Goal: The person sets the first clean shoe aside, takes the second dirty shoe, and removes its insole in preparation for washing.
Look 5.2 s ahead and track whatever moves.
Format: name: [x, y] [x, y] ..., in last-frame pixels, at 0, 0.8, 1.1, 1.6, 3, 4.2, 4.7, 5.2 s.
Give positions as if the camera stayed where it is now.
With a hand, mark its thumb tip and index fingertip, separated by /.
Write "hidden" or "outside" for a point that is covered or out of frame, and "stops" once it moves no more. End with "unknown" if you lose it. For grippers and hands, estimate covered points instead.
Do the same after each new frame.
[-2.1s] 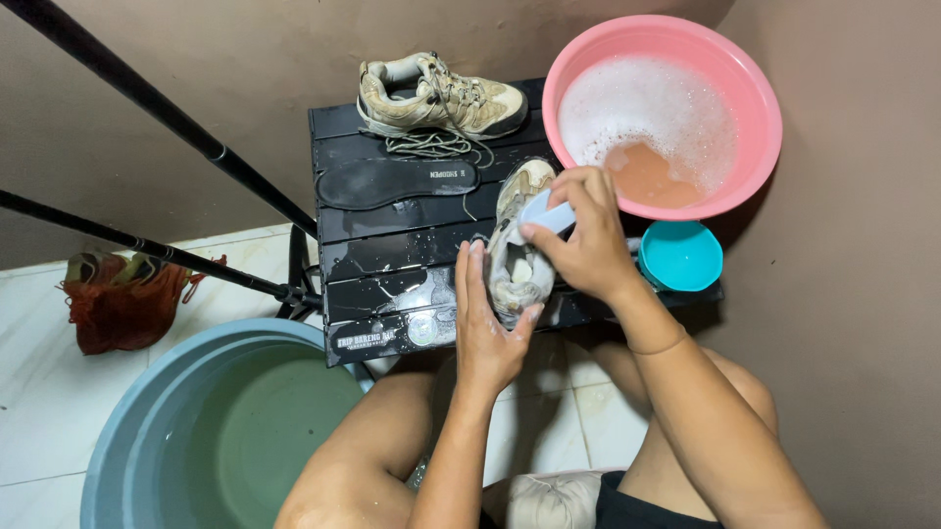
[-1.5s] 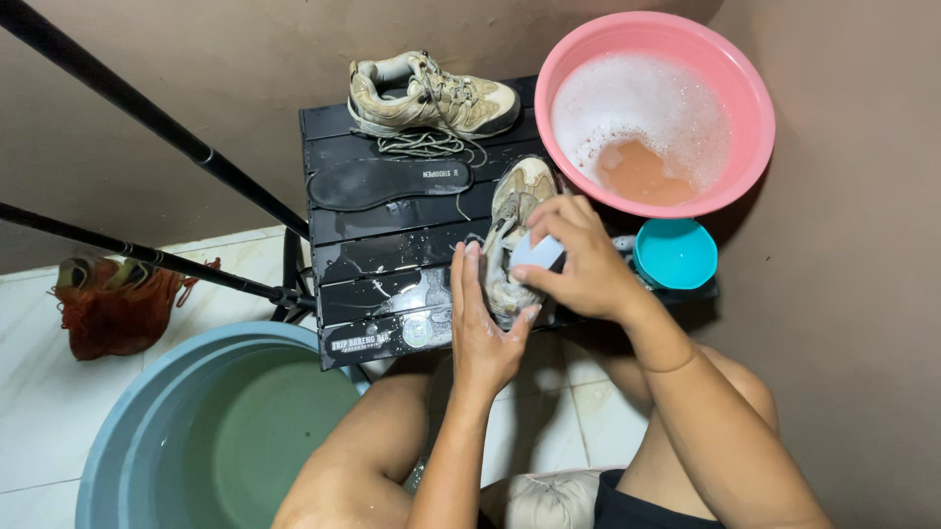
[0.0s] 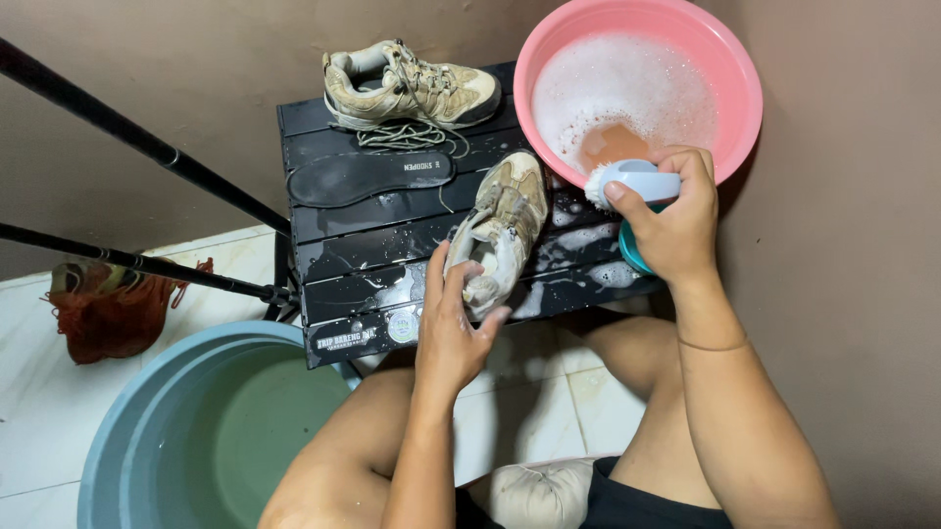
wet beige sneaker: [500, 235] [476, 227] [466, 224] [478, 232] [501, 264] [477, 285] [482, 278] [487, 279]
pale blue scrub brush: [632, 185] [635, 157] [526, 245] [515, 242] [542, 240] [522, 265] [522, 266] [533, 246]
left hand: [507, 313]/[482, 271] [448, 292]/[432, 252] [490, 308]/[438, 252] [496, 313]/[454, 257] [464, 308]/[509, 235] [489, 334]/[456, 275] [500, 328]/[460, 271] [500, 328]/[462, 269]
right hand: [611, 185]/[661, 180] [614, 171]/[645, 157] [511, 269]/[541, 236] [484, 254]/[517, 217] [514, 254]/[542, 212] [493, 294]/[521, 244] [497, 294]/[520, 255] [511, 264]/[534, 232]

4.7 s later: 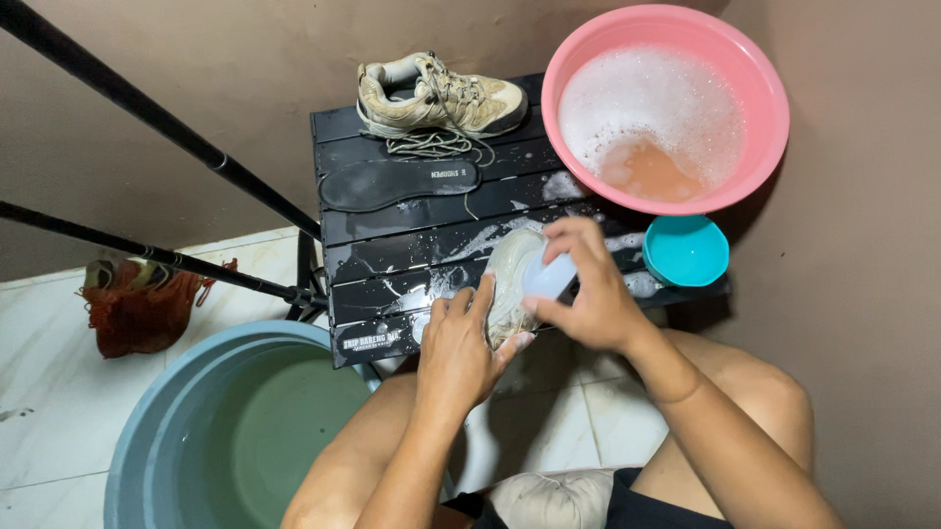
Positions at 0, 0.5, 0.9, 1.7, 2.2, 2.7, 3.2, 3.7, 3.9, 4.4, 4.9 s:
pale blue scrub brush: [550, 275] [560, 255] [567, 249] [557, 294] [552, 290] [555, 272] [562, 255] [563, 248] [537, 284] [524, 298] [524, 286]
right hand: [524, 302]/[548, 263] [538, 272]/[562, 242] [542, 264]/[569, 238] [523, 324]/[565, 286] [523, 320]/[549, 287] [530, 296]/[559, 265] [534, 274]/[562, 245] [534, 267]/[555, 236] [518, 317]/[527, 269] [509, 337]/[509, 286] [506, 322]/[519, 275]

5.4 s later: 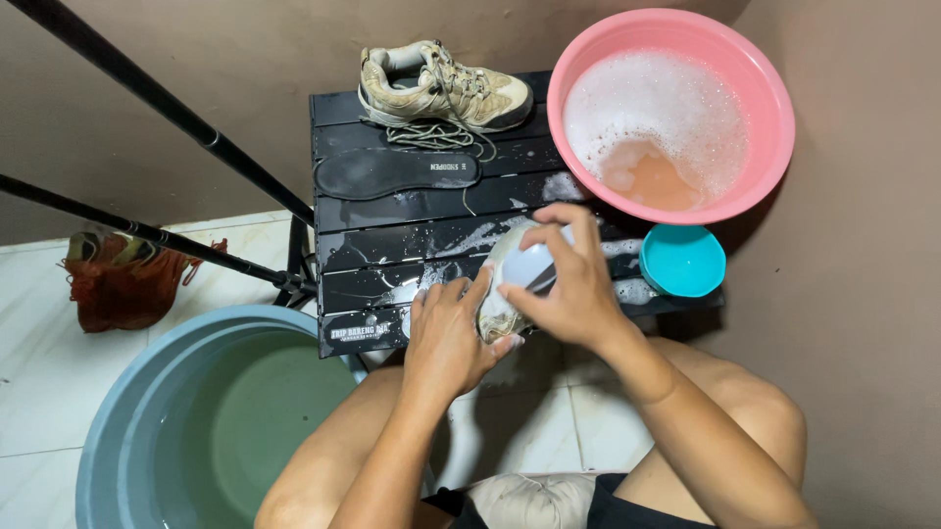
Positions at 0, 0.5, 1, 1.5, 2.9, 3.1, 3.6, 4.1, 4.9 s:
pale blue scrub brush: [529, 260] [548, 245] [549, 256] [555, 277] [556, 250] [542, 278] [537, 296] [543, 291] [558, 260]
right hand: [507, 287]/[528, 251] [520, 266]/[542, 233] [528, 279]/[546, 242] [532, 310]/[555, 268] [535, 277]/[545, 236] [530, 315]/[527, 271] [521, 334]/[517, 289] [520, 327]/[532, 276] [532, 284]/[558, 248]

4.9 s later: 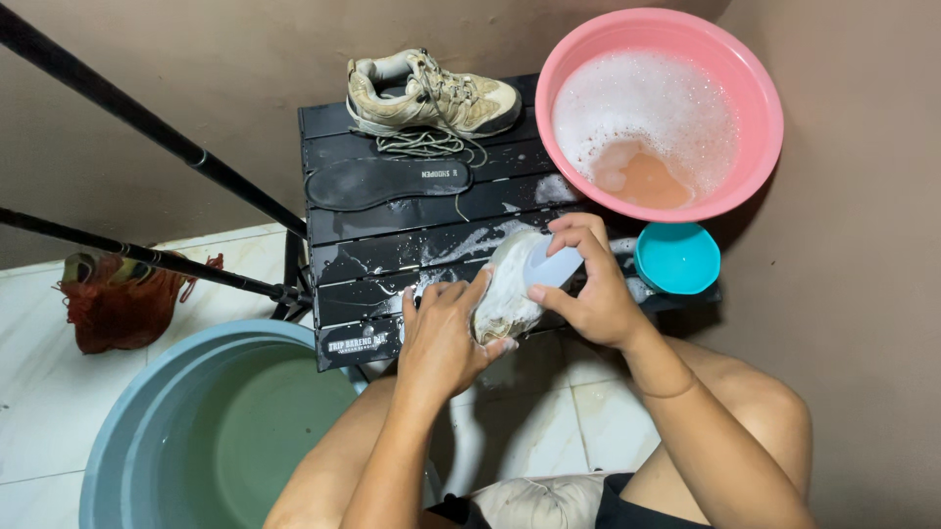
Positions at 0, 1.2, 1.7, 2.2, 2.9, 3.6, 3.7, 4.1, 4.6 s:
pale blue scrub brush: [553, 264] [576, 260] [577, 262] [567, 258] [575, 277] [571, 256] [541, 302] [561, 264] [566, 255]
left hand: [507, 346]/[485, 275] [501, 351]/[474, 281] [500, 349]/[475, 280] [501, 350]/[474, 280] [501, 350]/[474, 280] [510, 329]/[467, 275] [503, 332]/[466, 277] [503, 324]/[464, 270] [503, 363]/[468, 273]
right hand: [527, 290]/[552, 253] [546, 270]/[587, 248] [554, 268]/[587, 247] [543, 268]/[575, 244] [548, 290]/[577, 265] [546, 261]/[585, 249] [508, 332]/[547, 299] [535, 279]/[573, 262] [537, 265]/[577, 249]

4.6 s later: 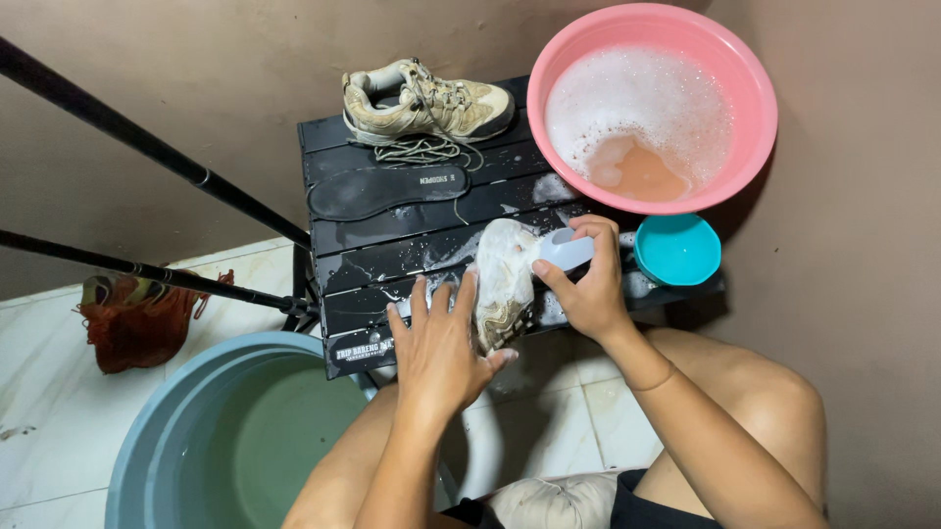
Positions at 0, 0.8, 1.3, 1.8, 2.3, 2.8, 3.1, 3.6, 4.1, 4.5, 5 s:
pale blue scrub brush: [565, 250] [558, 264] [565, 249] [536, 251] [533, 275] [518, 304] [531, 290] [518, 300] [525, 280] [538, 277] [536, 304]
left hand: [507, 360]/[468, 273] [496, 355]/[475, 279] [502, 354]/[482, 279] [499, 356]/[488, 279] [530, 342]/[495, 286] [520, 342]/[496, 287] [523, 340]/[495, 288] [521, 342]/[497, 285] [522, 338]/[496, 286] [527, 341]/[495, 280] [535, 346]/[495, 282]
right hand: [536, 261]/[576, 243] [529, 282]/[568, 262] [535, 268]/[573, 240] [518, 281]/[538, 240] [520, 303]/[528, 265] [509, 343]/[508, 294] [518, 327]/[514, 283] [506, 339]/[502, 284] [510, 315]/[515, 274] [519, 311]/[531, 272] [526, 345]/[524, 300]

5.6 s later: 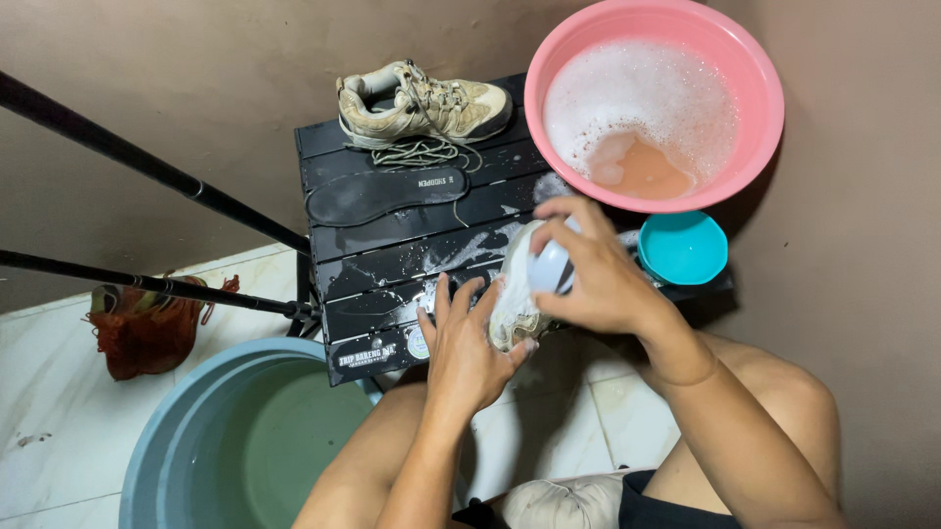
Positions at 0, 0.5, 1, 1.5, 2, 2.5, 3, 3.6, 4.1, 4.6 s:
wet beige sneaker: [515, 288] [515, 292] [516, 289] [516, 289] [515, 289] [514, 286] [510, 289] [526, 305] [528, 296] [529, 296]
pale blue scrub brush: [551, 262] [550, 283] [555, 291] [551, 272] [548, 249] [553, 261] [541, 307] [576, 280] [588, 248] [588, 247]
left hand: [531, 348]/[499, 286] [530, 350]/[502, 288] [528, 348]/[499, 285] [529, 346]/[499, 282] [526, 343]/[498, 285] [529, 344]/[497, 284] [523, 344]/[492, 288] [520, 357]/[494, 295] [510, 349]/[500, 290] [498, 349]/[496, 278]
right hand: [540, 299]/[536, 254] [543, 323]/[533, 278] [548, 331]/[541, 278] [539, 309]/[547, 263] [528, 276]/[546, 240] [543, 295]/[546, 253] [535, 346]/[531, 302] [556, 317]/[570, 270] [559, 258]/[594, 229] [558, 263]/[590, 229]

